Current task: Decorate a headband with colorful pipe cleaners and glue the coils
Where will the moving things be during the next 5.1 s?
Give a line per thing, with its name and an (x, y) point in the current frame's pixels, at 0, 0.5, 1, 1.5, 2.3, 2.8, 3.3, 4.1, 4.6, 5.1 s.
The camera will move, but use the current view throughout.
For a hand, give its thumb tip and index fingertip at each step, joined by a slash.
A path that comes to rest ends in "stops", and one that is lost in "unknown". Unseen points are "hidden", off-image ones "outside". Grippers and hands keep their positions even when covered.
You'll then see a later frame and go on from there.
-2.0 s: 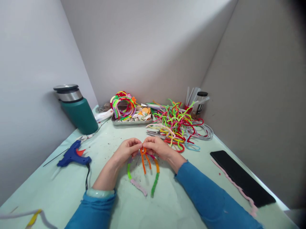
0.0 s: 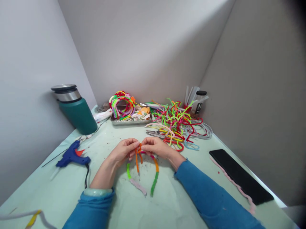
orange pipe cleaner: (139, 151) (139, 151) (142, 146) (140, 146) (140, 140) (137, 142) (139, 141) (140, 143) (139, 140) (139, 140)
left hand: (141, 142)/(139, 147) (140, 142)/(138, 147) (142, 143)/(141, 144) (139, 141)/(137, 141) (141, 141)/(140, 141) (136, 137)/(137, 141) (139, 139)/(138, 139) (140, 141)/(140, 140) (140, 142)/(139, 143) (137, 138)/(137, 142)
right hand: (142, 147)/(143, 148) (141, 148)/(142, 149) (143, 144)/(144, 145) (141, 146)/(140, 148) (141, 144)/(138, 144) (140, 145)/(140, 148) (143, 139)/(141, 139) (141, 141)/(144, 143) (142, 142)/(142, 144) (144, 137)/(148, 144)

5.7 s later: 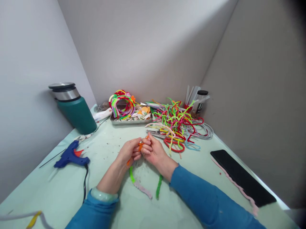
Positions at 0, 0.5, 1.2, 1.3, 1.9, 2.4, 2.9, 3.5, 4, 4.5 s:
orange pipe cleaner: (141, 146) (141, 143) (143, 136) (143, 137) (143, 137) (142, 138) (142, 140) stops
left hand: (143, 139)/(144, 144) (141, 136)/(139, 145) (141, 141)/(142, 141) (141, 142)/(143, 142) (140, 139)/(142, 139) (139, 141)/(142, 139) (142, 141)/(143, 144) (140, 141)/(139, 141) (140, 141)/(138, 141) (137, 141)/(139, 139)
right hand: (149, 132)/(149, 140) (151, 129)/(150, 136) (147, 137)/(145, 138) (147, 136)/(145, 139) (148, 137)/(146, 139) (146, 139)/(146, 142) (145, 140)/(142, 139) (147, 137)/(148, 137) (146, 139)/(145, 137) (149, 135)/(148, 129)

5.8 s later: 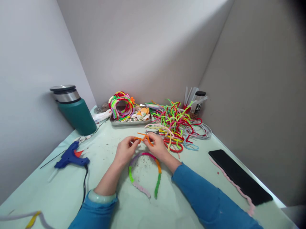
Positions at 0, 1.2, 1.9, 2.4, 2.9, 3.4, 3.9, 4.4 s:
orange pipe cleaner: (143, 138) (138, 139) (138, 145) (137, 145) (133, 140) (139, 138) stops
left hand: (139, 140)/(139, 142) (140, 139)/(138, 141) (138, 138)/(137, 140) (133, 137)/(134, 139) (126, 135)/(127, 136) (134, 135)/(135, 134) (138, 139)/(137, 138) (140, 139)/(139, 137)
right hand: (145, 140)/(146, 143) (140, 143)/(141, 149) (142, 142)/(146, 149) (142, 143)/(149, 149) (141, 142)/(146, 149) (145, 138)/(147, 146) (144, 138)/(142, 139) (143, 139)/(142, 139)

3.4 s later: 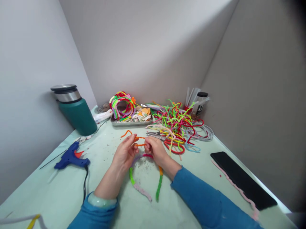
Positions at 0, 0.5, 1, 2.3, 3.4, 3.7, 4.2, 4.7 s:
orange pipe cleaner: (140, 139) (138, 138) (139, 138) (142, 139) (144, 144) (144, 144) (142, 145) (143, 143)
left hand: (135, 136)/(136, 135) (139, 140)/(138, 139) (141, 140)/(140, 138) (143, 143)/(140, 143) (143, 143)/(138, 145) (142, 142)/(137, 144) (139, 140)/(135, 143) (140, 140)/(137, 141)
right hand: (146, 139)/(148, 147) (145, 139)/(143, 140) (144, 140)/(143, 140) (143, 142)/(141, 142) (146, 141)/(145, 142) (145, 139)/(145, 141) (144, 141)/(145, 142) (146, 138)/(147, 140)

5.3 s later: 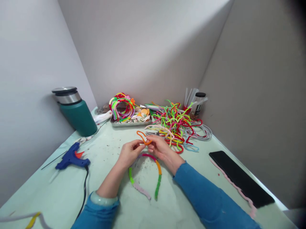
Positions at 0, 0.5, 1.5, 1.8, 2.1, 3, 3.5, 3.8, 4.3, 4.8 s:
orange pipe cleaner: (144, 139) (145, 133) (141, 132) (140, 132) (147, 131) (153, 131) (159, 137) stops
left hand: (145, 145)/(146, 145) (133, 141)/(134, 141) (122, 134)/(121, 136) (120, 134)/(119, 135) (128, 137)/(127, 138) (143, 142)/(143, 144) (144, 144)/(143, 144) (144, 144)/(143, 146) (141, 142)/(140, 143) (141, 143)/(143, 140)
right hand: (146, 138)/(148, 140) (158, 130)/(159, 132) (160, 132)/(158, 133) (160, 132)/(160, 138) (167, 126)/(166, 130) (148, 134)/(148, 139) (145, 139)/(144, 140) (146, 138)/(144, 138) (143, 142)/(142, 145) (142, 142)/(142, 145)

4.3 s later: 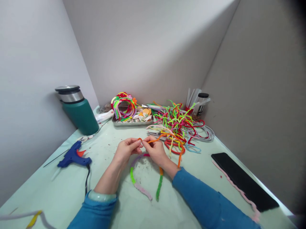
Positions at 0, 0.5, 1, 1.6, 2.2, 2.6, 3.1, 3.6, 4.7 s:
orange pipe cleaner: (160, 137) (160, 137) (160, 135) (161, 136) (159, 135) (158, 133) (158, 131) (158, 131) (156, 134)
left hand: (142, 142)/(141, 142) (142, 142)/(144, 140) (141, 140)/(142, 142) (139, 138)/(141, 139) (139, 138)/(141, 139) (142, 142)/(140, 148) (142, 144)/(144, 150) (144, 145)/(145, 149) (143, 145)/(142, 149)

